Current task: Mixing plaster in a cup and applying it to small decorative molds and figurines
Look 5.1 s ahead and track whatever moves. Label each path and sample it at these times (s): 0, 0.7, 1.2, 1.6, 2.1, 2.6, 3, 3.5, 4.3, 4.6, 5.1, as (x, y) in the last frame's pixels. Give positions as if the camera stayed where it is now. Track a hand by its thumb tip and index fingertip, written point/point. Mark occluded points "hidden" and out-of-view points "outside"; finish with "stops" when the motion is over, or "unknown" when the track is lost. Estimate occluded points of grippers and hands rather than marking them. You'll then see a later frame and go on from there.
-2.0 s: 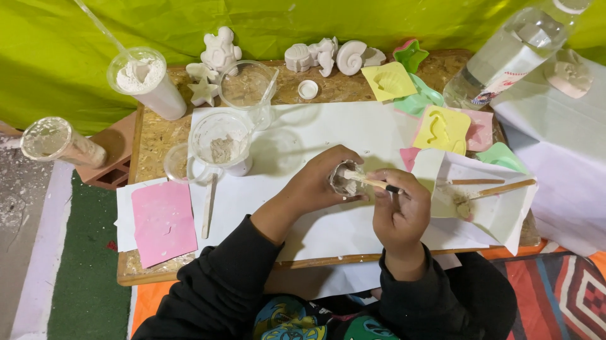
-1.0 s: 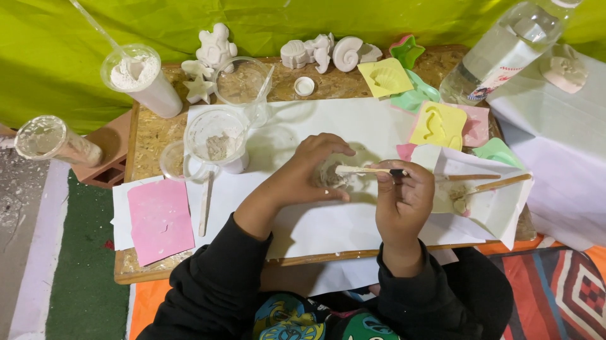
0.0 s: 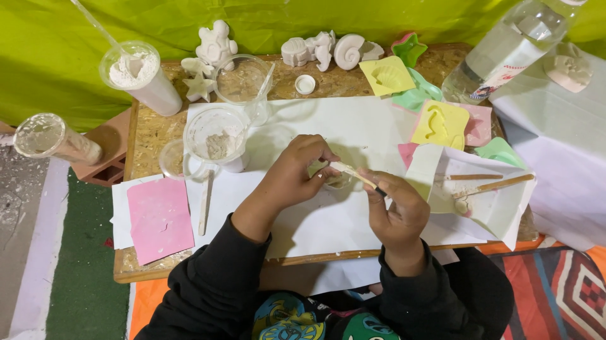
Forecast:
wooden stick with black tip: (359, 178) (373, 171) (373, 171) (371, 171) (368, 173) (365, 175) (365, 176) (368, 174) (357, 177) (355, 177) (356, 191)
left hand: (338, 170)/(335, 164) (343, 172)/(341, 166) (343, 178)/(341, 170) (340, 173)/(340, 170) (336, 169)/(340, 168) (339, 176)/(339, 168) (341, 179)/(343, 172) (341, 178)/(343, 163) (331, 206)/(334, 142) (333, 195)/(340, 163) (348, 202)/(338, 176)
right hand: (365, 185)/(378, 184) (396, 171)/(396, 163) (392, 168)/(394, 157) (383, 169)/(383, 164) (368, 174)/(374, 170) (365, 174)/(371, 172) (363, 174)/(368, 174) (374, 171)/(382, 171) (358, 176)/(367, 175) (357, 179)/(366, 179) (356, 196)/(368, 194)

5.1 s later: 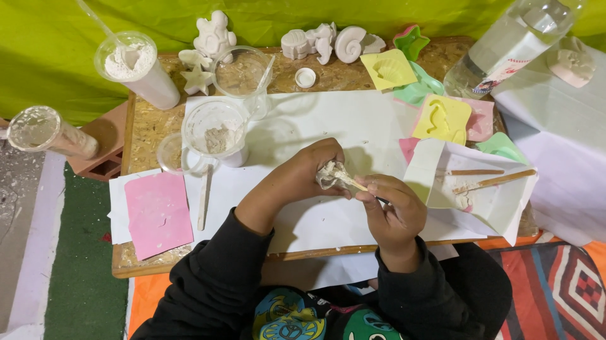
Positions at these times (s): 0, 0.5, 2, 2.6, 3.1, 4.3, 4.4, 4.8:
small clear plastic cup: (334, 177) (340, 177) (333, 167) (325, 167) (320, 159) (291, 135) stops
wooden stick with black tip: (358, 186) (362, 183) (360, 188) (354, 179) (347, 183) (357, 160) stops
left hand: (349, 197)/(339, 170) (343, 186)/(348, 159) (318, 126)/(347, 154) (325, 135)/(335, 141) (318, 131)/(325, 146) (273, 114)/(288, 125) stops
right hand: (357, 191)/(369, 189) (362, 192)/(373, 188) (360, 196)/(370, 192) (362, 197)/(372, 192) (355, 201)/(366, 197) (311, 181)/(316, 158) (308, 179)/(307, 160) (312, 183)/(304, 180)

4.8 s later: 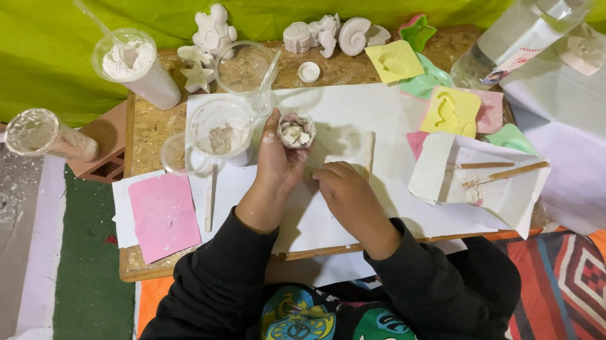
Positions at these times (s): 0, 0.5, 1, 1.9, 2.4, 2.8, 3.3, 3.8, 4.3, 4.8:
small clear plastic cup: (295, 131) (305, 133) (316, 130) (377, 152) (388, 172) (399, 166) (405, 167) (398, 170) (397, 154) (355, 116)
white paper box with scraps: (481, 180) (481, 180) (475, 178) (379, 175) (388, 175) (388, 175) (388, 175) (388, 175) (388, 175) (384, 171)
left hand: (276, 107)/(292, 118) (285, 110)/(299, 122) (293, 107)/(310, 120) (370, 165)/(350, 136) (386, 199)/(387, 160) (385, 191)/(390, 145) (388, 189)/(402, 148) (394, 195)/(405, 152) (343, 148)/(358, 125) (308, 115)/(322, 100)
right hand: (320, 181)/(312, 177) (443, 158)/(436, 155) (427, 179)/(440, 156) (412, 177)/(419, 168) (369, 192)/(390, 164) (381, 185)/(401, 165) (386, 184)/(403, 160) (379, 184)/(398, 167) (376, 203)/(391, 171) (400, 197)/(399, 202)

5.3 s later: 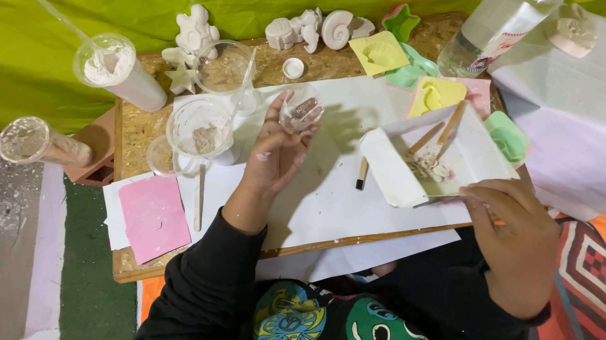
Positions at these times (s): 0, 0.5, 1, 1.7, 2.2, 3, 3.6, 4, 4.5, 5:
small clear plastic cup: (301, 110) (322, 128) (314, 139) (307, 147) stops
white paper box with scraps: (438, 156) (462, 169) stops
wide clear cup with some plaster powder: (204, 130) (204, 130) (204, 130) (204, 130) (204, 130) (200, 128) (248, 138) (276, 139) (272, 139) (271, 132)
clear plastic spoon: (232, 116) (232, 116) (232, 116) (232, 116) (232, 116) (235, 117) (292, 140) (306, 138) (297, 137) (292, 141)
left hand: (297, 142)/(290, 91) (327, 143)/(321, 113) (314, 155)/(313, 122) (324, 175)/(311, 116) (304, 181)/(307, 143) (242, 141)/(168, 108) (269, 155)/(218, 108) (296, 151)/(256, 112) (290, 148)/(254, 107) (286, 140)/(251, 98)
right hand: (470, 191)/(464, 191) (466, 205)/(473, 189) (318, 175)/(321, 165) (474, 170)/(467, 157) (348, 171)/(368, 123) (288, 169)/(292, 104) (313, 151)/(313, 107) (314, 139)/(308, 132) (315, 140)/(302, 134) (317, 130)/(302, 142)

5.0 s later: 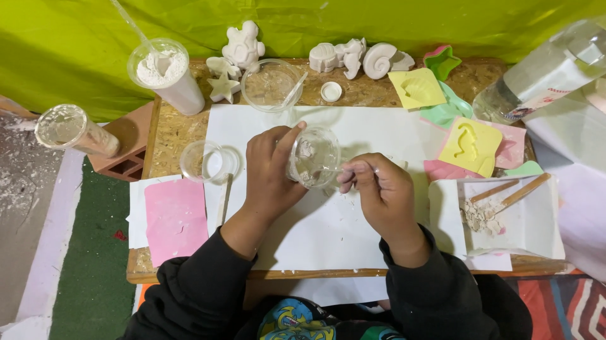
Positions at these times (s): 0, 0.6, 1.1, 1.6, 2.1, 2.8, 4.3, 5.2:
wide clear cup with some plaster powder: (312, 158) (310, 156) (310, 160) (312, 162) (299, 153) (296, 146) (314, 165) (322, 168)
clear plastic spoon: (331, 169) (345, 160) (356, 153) (358, 153) (387, 153) (364, 165) (334, 174) (350, 165)
left hand: (323, 166)/(299, 124) (324, 171)/(293, 121) (328, 181)/(297, 126) (328, 185)/(300, 129) (317, 172)/(283, 121) (313, 166)/(277, 115) (325, 180)/(302, 129) (334, 185)/(314, 132)
right hand: (361, 164)/(343, 173) (387, 149)/(365, 157) (418, 142)/(391, 149) (422, 139)/(396, 149) (461, 136)/(430, 146) (379, 152)/(365, 155) (353, 172)/(342, 171) (376, 154)/(356, 163)

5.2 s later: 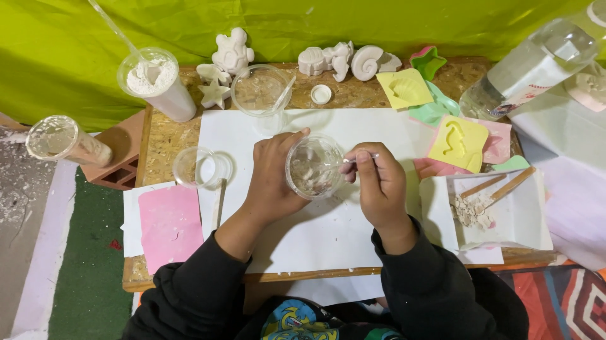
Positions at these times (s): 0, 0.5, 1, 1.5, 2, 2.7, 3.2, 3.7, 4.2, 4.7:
wide clear cup with some plaster powder: (314, 168) (315, 169) (305, 162) (286, 147) (289, 150) (308, 161) (308, 159) (306, 161) (298, 152) (283, 142)
clear plastic spoon: (341, 164) (348, 160) (366, 154) (384, 152) (350, 172) (349, 172) (321, 177) (341, 160) (362, 154) (380, 156)
left hand: (327, 185)/(305, 133) (328, 188)/(303, 131) (320, 181)/(293, 129) (306, 165)/(266, 117) (307, 168)/(268, 119) (319, 174)/(291, 125) (320, 171)/(294, 124) (323, 178)/(291, 125) (317, 170)/(281, 119) (303, 159)/(257, 112)
right hand: (367, 153)/(347, 162) (390, 145)/(369, 154) (424, 138)/(404, 147) (442, 134)/(422, 143) (354, 164)/(351, 175) (376, 173)/(359, 168) (343, 177)/(327, 184) (379, 152)/(359, 160) (421, 141)/(400, 151) (426, 135)/(405, 150)

